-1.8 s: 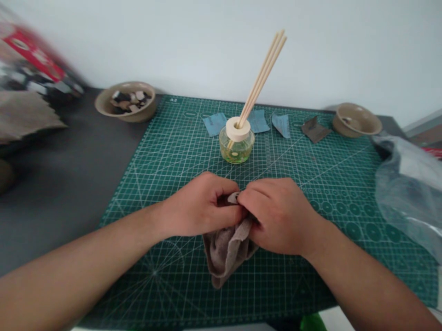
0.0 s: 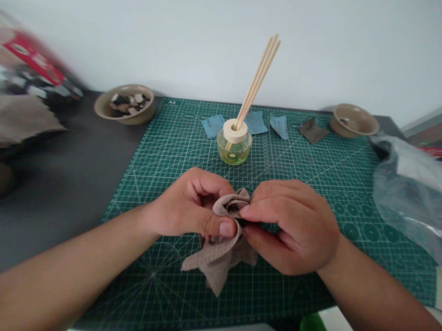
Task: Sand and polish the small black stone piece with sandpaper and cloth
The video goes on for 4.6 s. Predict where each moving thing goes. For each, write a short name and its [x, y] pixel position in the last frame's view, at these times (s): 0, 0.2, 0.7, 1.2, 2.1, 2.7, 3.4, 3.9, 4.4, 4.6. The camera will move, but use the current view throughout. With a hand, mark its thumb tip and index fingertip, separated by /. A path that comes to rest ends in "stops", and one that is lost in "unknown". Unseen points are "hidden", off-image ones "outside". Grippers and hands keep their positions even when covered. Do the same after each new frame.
brown polishing cloth: [221, 252] [218, 254] [215, 253] [218, 253] [214, 248] [228, 252] [232, 250] [232, 249] [227, 253] [228, 245]
small black stone piece: [240, 219] [243, 222] [240, 219] [236, 217] [227, 214] [236, 219] [239, 218] [239, 214] [240, 215] [242, 205]
left hand: [236, 230]/[230, 223] [237, 231]/[222, 227] [232, 228]/[231, 216] [231, 228]/[232, 216] [223, 214]/[243, 207] [236, 229]/[256, 220] [237, 223]/[257, 212] [242, 227]/[254, 216] [237, 224]/[247, 224] [240, 207]/[244, 207]
right hand: [242, 226]/[243, 229] [246, 226]/[247, 232] [237, 229]/[245, 229] [231, 227]/[241, 220] [240, 224]/[234, 201] [243, 218]/[238, 204] [249, 214]/[246, 204] [251, 209]/[247, 203] [252, 213]/[248, 207] [246, 213]/[241, 206]

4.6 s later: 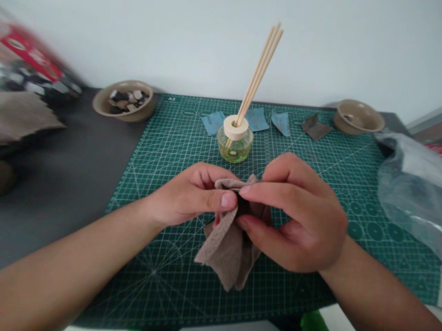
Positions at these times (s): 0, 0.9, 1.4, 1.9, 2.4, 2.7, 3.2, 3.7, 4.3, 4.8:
brown polishing cloth: [228, 244] [227, 252] [224, 260] [230, 239] [234, 238] [241, 237] [242, 240] [239, 250] [235, 248] [233, 248]
small black stone piece: [242, 203] [232, 207] [238, 225] [263, 185] [250, 189] [250, 183] [244, 190] [238, 205] [244, 203] [244, 207]
left hand: [240, 205]/[245, 205] [245, 233]/[214, 209] [232, 244]/[207, 220] [232, 201]/[234, 201] [233, 200]/[241, 199] [234, 201]/[242, 204] [236, 200]/[236, 202] [232, 213]/[231, 221] [234, 211]/[228, 217] [228, 216]/[227, 217]
right hand: [247, 211]/[241, 204] [234, 217]/[235, 221] [229, 239]/[239, 234] [258, 192]/[264, 187] [251, 181]/[251, 191] [251, 179]/[248, 178] [245, 193]/[242, 189] [243, 209]/[235, 210] [248, 208]/[240, 212] [246, 208]/[244, 215]

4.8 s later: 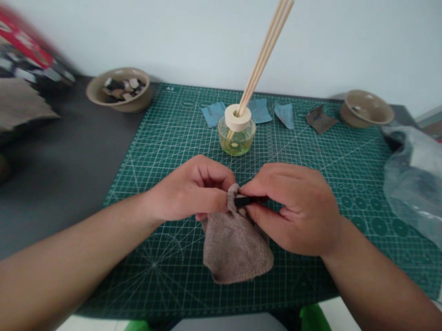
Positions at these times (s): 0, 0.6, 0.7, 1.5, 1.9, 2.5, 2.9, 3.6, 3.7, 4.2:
brown polishing cloth: [233, 243] [233, 245] [233, 244] [232, 248] [231, 249] [231, 249] [232, 253] [228, 256] [229, 256] [227, 229]
small black stone piece: [245, 201] [246, 197] [250, 194] [249, 199] [252, 195] [253, 204] [246, 210] [240, 210] [238, 213] [265, 184]
left hand: [229, 209]/[228, 211] [228, 206]/[223, 214] [227, 206]/[222, 214] [225, 214]/[224, 218] [225, 208]/[226, 216] [228, 210]/[231, 214] [236, 215]/[233, 216] [237, 224]/[226, 226] [239, 225]/[231, 229] [230, 187]/[220, 187]
right hand: [248, 202]/[245, 210] [237, 213]/[238, 199] [239, 214]/[238, 194] [246, 218]/[238, 191] [251, 217]/[246, 202] [253, 218]/[255, 213] [245, 223]/[253, 222] [238, 230]/[239, 217] [240, 222]/[238, 217] [269, 172]/[267, 187]

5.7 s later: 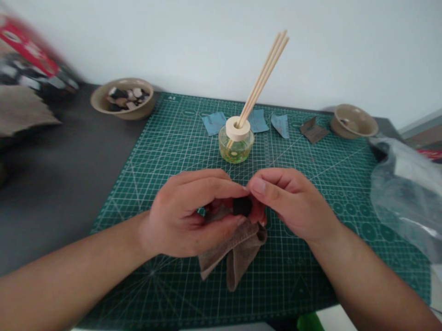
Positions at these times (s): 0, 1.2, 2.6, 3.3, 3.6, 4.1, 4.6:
small black stone piece: [242, 206] [238, 192] hidden hidden hidden hidden hidden
left hand: [243, 216]/[251, 201] [239, 200]/[244, 188] [240, 195]/[248, 195] [226, 172]/[206, 193] [199, 135]/[191, 148] [115, 86]/[109, 87] [124, 90]/[118, 81]
right hand: [242, 185]/[252, 210] [244, 177]/[249, 191] [313, 111]/[302, 131] [239, 180]/[257, 190] [227, 207]/[248, 202] [227, 210]/[243, 204] [227, 207]/[240, 201]

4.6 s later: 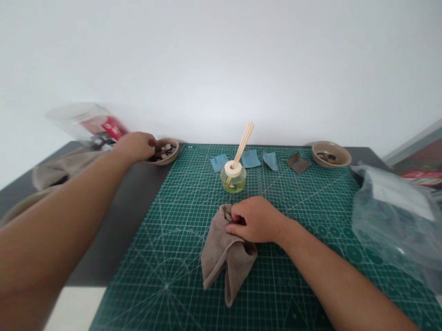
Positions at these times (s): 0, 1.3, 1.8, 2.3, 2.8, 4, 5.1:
small black stone piece: hidden hidden [222, 195] [231, 205] [232, 202] [233, 205] [236, 230]
glass reed diffuser bottle: [233, 177] [233, 177] [233, 177] [233, 177] [233, 177] [233, 177] [215, 173]
left hand: [160, 146]/[157, 140] [167, 134]/[155, 136] [219, 199]/[225, 190] [231, 202]/[228, 207] [229, 202]/[229, 203] [233, 208]/[235, 211] [243, 242]/[245, 242]
right hand: [226, 230]/[237, 225] [225, 230]/[237, 225] [234, 212]/[239, 197] [228, 215]/[228, 203] [236, 207]/[227, 201] [233, 209]/[232, 207] [210, 187]/[215, 164]

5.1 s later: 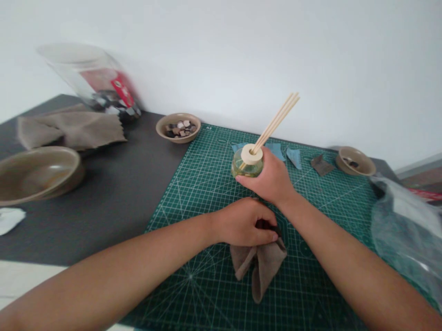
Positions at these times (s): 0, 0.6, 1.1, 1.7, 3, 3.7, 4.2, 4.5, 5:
small black stone piece: [266, 225] [270, 228] [270, 223] [271, 224] [272, 224] [264, 191] [263, 198] [274, 185] [279, 189]
glass reed diffuser bottle: [248, 163] [203, 147] stops
curled blue sandpaper piece: [294, 157] [294, 157] [302, 154] [308, 153] [294, 156] stops
dark brown sandpaper piece: [322, 165] [322, 165] hidden hidden [334, 165] [299, 195] [279, 199] [290, 195] [303, 187]
left hand: [275, 239]/[276, 239] [276, 243]/[274, 241] [276, 235]/[274, 236] [277, 234]/[274, 234] [277, 234]/[276, 234] [267, 198]/[268, 192] [266, 203]/[263, 197] [284, 191]/[278, 186] [287, 194]/[279, 188]
right hand: [238, 176]/[248, 152] [196, 161]/[203, 139] [301, 165]/[305, 160] [311, 159]/[313, 149] [340, 160]/[335, 158] [289, 179]/[286, 182] [271, 186]/[277, 190] [281, 184]/[292, 188] [301, 177]/[302, 180]

